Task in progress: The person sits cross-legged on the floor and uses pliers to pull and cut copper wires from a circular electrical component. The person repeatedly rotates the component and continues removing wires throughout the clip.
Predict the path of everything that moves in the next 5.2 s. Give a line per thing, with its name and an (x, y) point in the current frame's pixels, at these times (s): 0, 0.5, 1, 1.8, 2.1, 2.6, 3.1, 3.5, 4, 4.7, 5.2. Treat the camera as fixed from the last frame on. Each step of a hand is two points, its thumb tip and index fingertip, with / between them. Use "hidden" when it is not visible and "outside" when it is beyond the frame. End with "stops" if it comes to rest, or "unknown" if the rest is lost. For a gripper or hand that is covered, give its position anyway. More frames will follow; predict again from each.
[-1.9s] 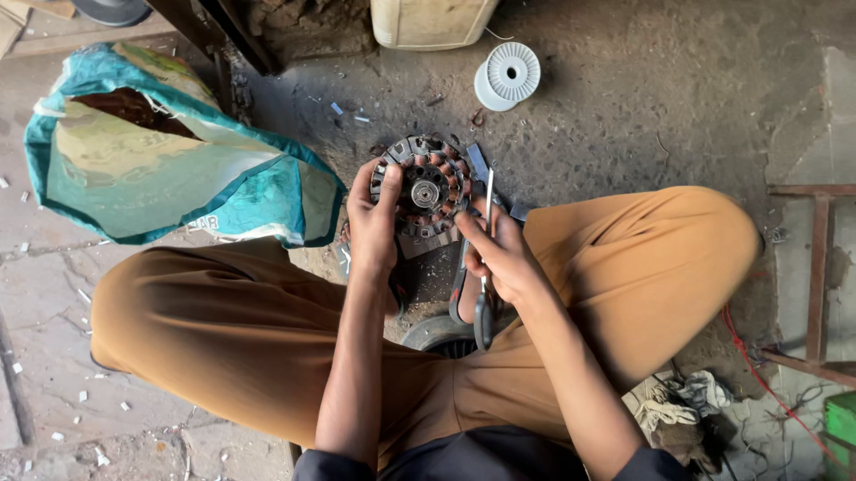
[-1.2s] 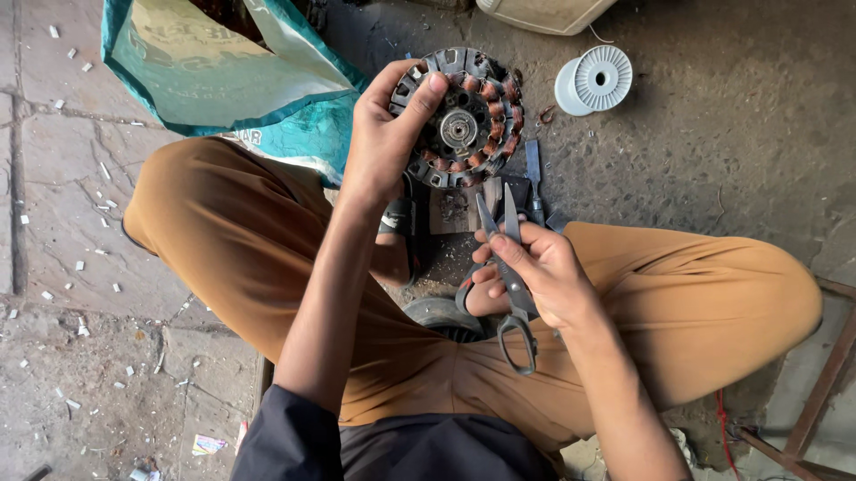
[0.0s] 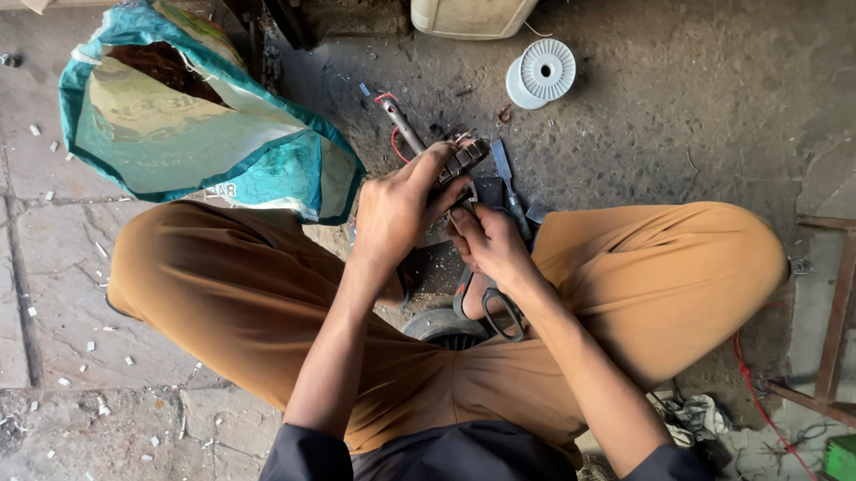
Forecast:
round motor stator with copper coils: (448, 166) (395, 127) (397, 146) (417, 193) (418, 182) (426, 181) (404, 172) (394, 177) (399, 187) (409, 204) (425, 193)
metal scissors with dark handles: (486, 265) (502, 258) (487, 292) (496, 267) (502, 253) (498, 243) (495, 249) (506, 248) (541, 232) (526, 232) (526, 235)
left hand: (456, 184)/(437, 151) (385, 99)/(374, 103) (400, 111)/(390, 110) (428, 160)/(426, 165) (433, 154)/(430, 145) (437, 155)/(422, 140) (416, 148)/(394, 134) (409, 152)/(399, 143) (414, 166)/(414, 159) (429, 186)/(429, 167) (451, 181)/(435, 152)
right hand: (458, 215)/(456, 235) (474, 226)/(466, 222) (467, 253)/(458, 263) (458, 251)/(461, 257) (458, 240)/(463, 241) (454, 221)/(452, 221) (476, 205)/(469, 221) (470, 229)/(473, 238) (484, 229)/(504, 240) (469, 232)/(494, 231) (456, 220)/(476, 223)

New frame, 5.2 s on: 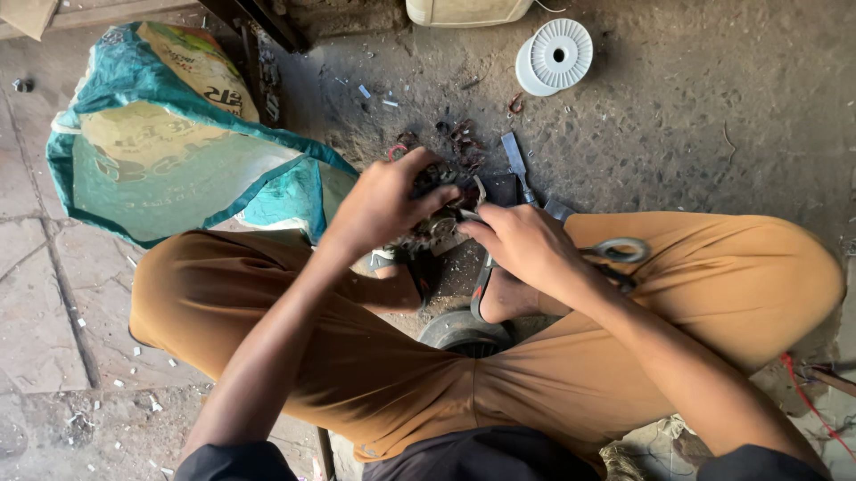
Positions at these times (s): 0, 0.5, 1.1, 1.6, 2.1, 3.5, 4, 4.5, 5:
round motor stator with copper coils: (431, 207) (405, 177) (412, 173) (406, 178) (502, 188) (415, 152) (416, 140) (433, 151) (438, 154)
metal scissors with dark handles: (543, 240) (540, 225) (543, 211) (548, 200) (484, 296) (484, 312) (474, 279) (472, 247) (469, 253)
left hand: (457, 193)/(438, 162) (411, 148)/(387, 132) (398, 139)/(394, 134) (400, 144)/(389, 129) (490, 259)/(514, 252) (453, 141)/(377, 104) (465, 140)/(369, 88) (456, 152)/(386, 99) (439, 154)/(416, 114)
right hand: (467, 228)/(490, 229) (485, 209)/(496, 217) (497, 202)/(512, 199) (502, 184)/(511, 177) (576, 192)/(509, 190) (477, 270)/(463, 273) (461, 245)/(458, 233) (452, 214)/(457, 214) (453, 232)/(461, 239)

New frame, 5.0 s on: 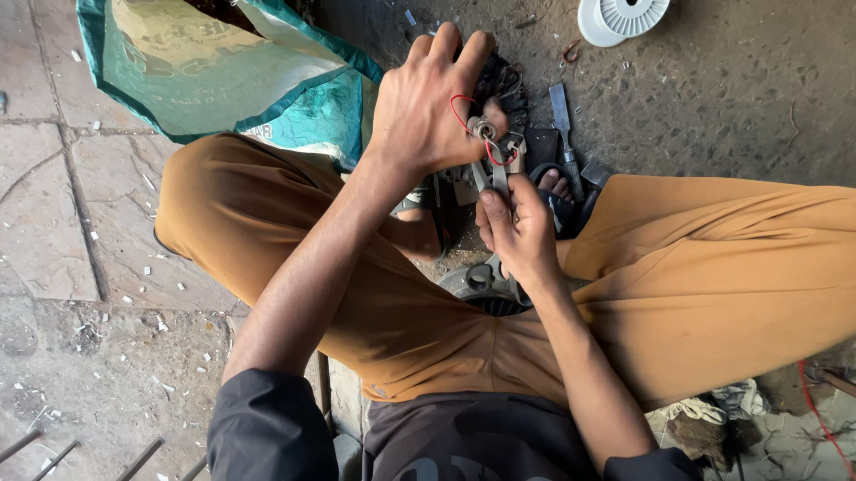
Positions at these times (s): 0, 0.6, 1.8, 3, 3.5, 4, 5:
round motor stator with copper coils: (484, 107) (475, 119) (468, 128) (466, 139) (475, 141) (470, 161) (453, 156)
metal scissors with dark handles: (499, 220) (514, 253) (503, 234) (507, 228) (519, 238) (501, 233) (492, 233)
left hand: (486, 106)/(468, 58) (474, 120)/(479, 49) (472, 124)/(458, 60) (470, 151)/(495, 69) (482, 152)/(479, 70) (469, 165)/(473, 108) (447, 155)/(460, 105)
right hand: (486, 196)/(492, 205) (502, 216)/(497, 222) (487, 198)/(478, 202) (492, 209)/(497, 224) (494, 202)/(505, 195) (478, 207)/(489, 206) (460, 196)/(465, 201)

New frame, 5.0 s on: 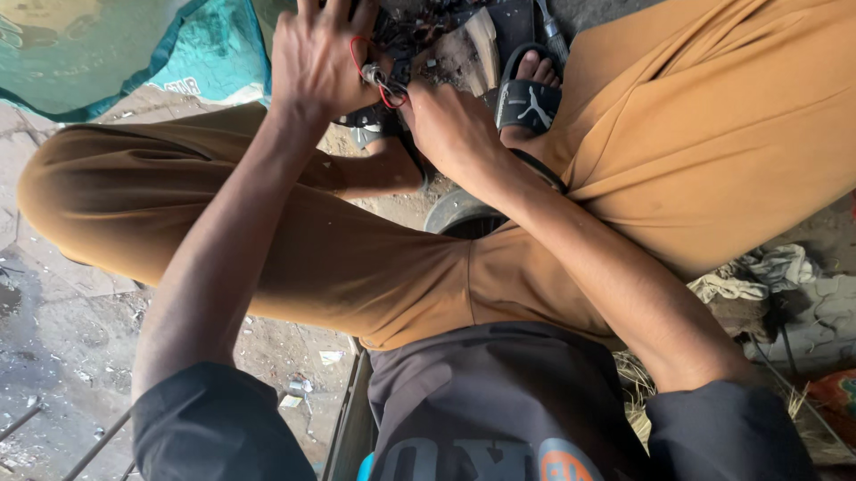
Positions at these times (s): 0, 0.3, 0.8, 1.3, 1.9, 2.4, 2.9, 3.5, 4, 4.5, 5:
round motor stator with copper coils: (381, 56) (365, 45) (383, 54) (299, 52) (304, 34) (345, 44) (350, 43) (361, 61) (360, 50) (348, 43) (345, 38)
metal scissors with dark handles: (455, 134) (443, 126) (462, 119) (446, 116) (453, 123) (458, 109) (446, 128) (456, 139) stops
left hand: (376, 58)/outside (364, 42)/outside (384, 54)/outside (293, 40)/outside (317, 45)/outside (356, 58)/outside (362, 56)/outside (366, 59)/outside (360, 57)/outside (341, 53)/outside (354, 53)/outside
right hand: (403, 101)/(415, 106) (394, 93)/(409, 98) (416, 90)/(412, 92) (428, 87)/(395, 89) (420, 117)/(425, 115) (397, 92)/(428, 87) (399, 108)/(421, 113) (407, 113)/(430, 120) (408, 115)/(431, 122) (408, 121)/(424, 124) (411, 115)/(431, 123)

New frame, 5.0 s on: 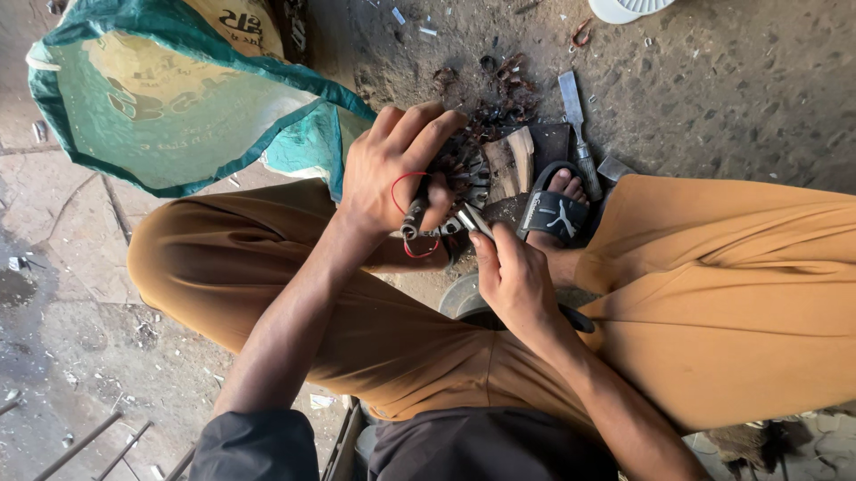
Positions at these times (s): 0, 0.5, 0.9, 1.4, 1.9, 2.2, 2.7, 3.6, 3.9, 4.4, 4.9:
round motor stator with copper coils: (435, 180) (470, 175) (450, 187) (436, 193) (449, 212) (438, 209) (445, 216) (435, 209) (438, 176) (446, 201) (450, 197)
metal scissors with dark handles: (508, 267) (515, 258) (509, 249) (516, 267) (543, 254) (523, 278) (559, 272) (520, 285) (517, 274) stops
left hand: (438, 191)/(455, 113) (476, 173)/(460, 108) (458, 176)/(465, 112) (452, 190)/(455, 120) (452, 188)/(469, 144) (434, 207)/(465, 146) (451, 228)/(484, 164) (451, 208)/(444, 127) (441, 183)/(417, 108) (458, 204)/(457, 134) (464, 186)/(439, 129)
right hand: (472, 236)/(489, 246) (478, 207)/(485, 206) (480, 209)/(488, 210) (486, 246)/(482, 244) (502, 227)/(509, 228) (506, 253)/(501, 255) (499, 255)/(516, 263) (482, 263)/(499, 263) (481, 239)/(497, 236) (480, 245)/(496, 248) (479, 237)/(499, 243)

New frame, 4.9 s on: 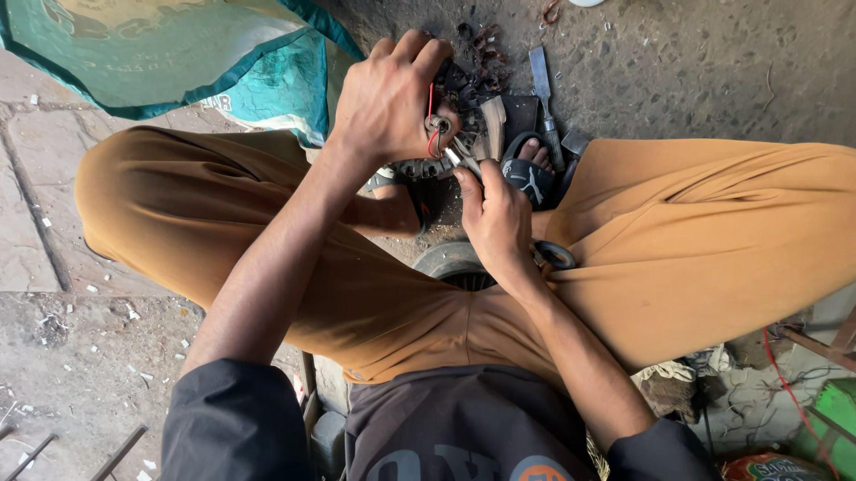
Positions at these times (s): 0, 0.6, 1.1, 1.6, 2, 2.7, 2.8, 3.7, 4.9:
round motor stator with copper coils: (436, 123) (434, 126) (406, 96) (423, 100) (446, 86) (430, 97) (445, 83) (455, 117) (442, 87)
metal scissors with dark handles: (495, 203) (486, 204) (511, 176) (492, 190) (494, 190) (486, 190) (494, 189) (499, 199) (501, 173)
left hand: (451, 111)/(431, 53) (443, 108)/(416, 58) (419, 84)/(396, 22) (438, 79)/(423, 18) (455, 123)/outside (416, 77)/(408, 78) (421, 78)/(417, 78) (434, 90)/(423, 106) (392, 54)/(407, 82)
right hand: (460, 168)/(476, 177) (452, 160)/(460, 159) (487, 164)/(494, 164) (449, 148)/(465, 151) (460, 145)/(467, 140) (467, 146)/(475, 141) (474, 142)/(484, 131) (476, 148)/(492, 144) (464, 140)/(476, 147)

